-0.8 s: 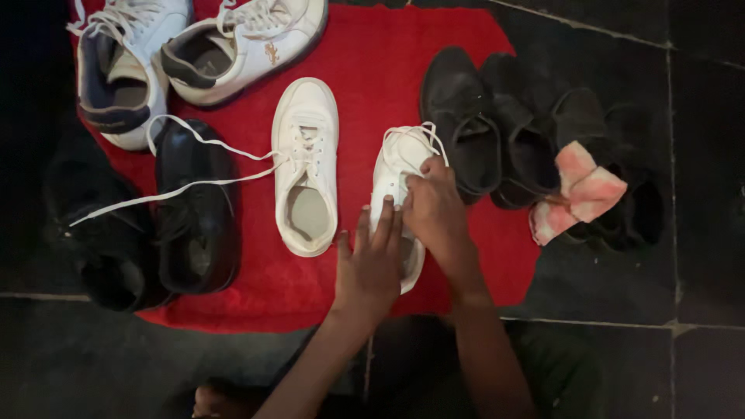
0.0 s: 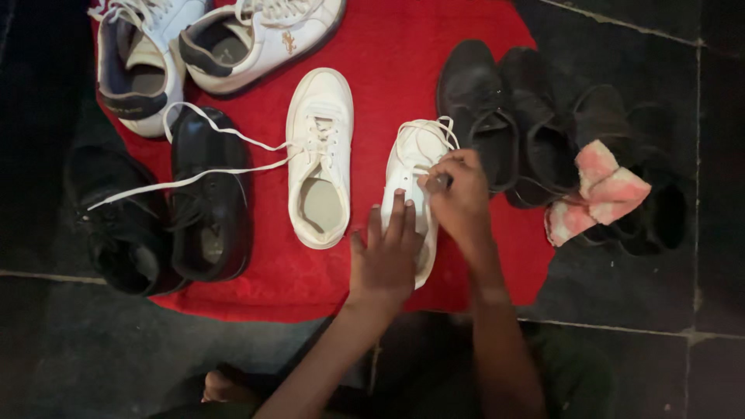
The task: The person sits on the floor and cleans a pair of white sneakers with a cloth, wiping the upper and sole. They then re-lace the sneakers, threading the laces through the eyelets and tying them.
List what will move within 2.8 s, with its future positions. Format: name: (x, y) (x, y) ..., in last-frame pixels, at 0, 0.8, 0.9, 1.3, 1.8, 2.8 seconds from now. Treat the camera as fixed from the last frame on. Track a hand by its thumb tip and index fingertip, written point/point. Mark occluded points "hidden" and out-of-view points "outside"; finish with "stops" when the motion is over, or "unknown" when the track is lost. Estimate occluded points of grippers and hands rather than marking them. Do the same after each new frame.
white shoelace: (426, 140) (424, 143) (424, 138) (460, 151) (541, 208) (505, 230)
left hand: (409, 254)/(408, 205) (412, 247)/(411, 203) (413, 249)/(411, 203) (414, 245)/(409, 204) (417, 239)/(414, 199) (423, 132)/(432, 124)
right hand: (427, 179)/(435, 176) (429, 162)/(443, 149) (423, 166)/(434, 151) (492, 139)/(486, 148) (689, 245)/(675, 241) (573, 187)/(578, 182)

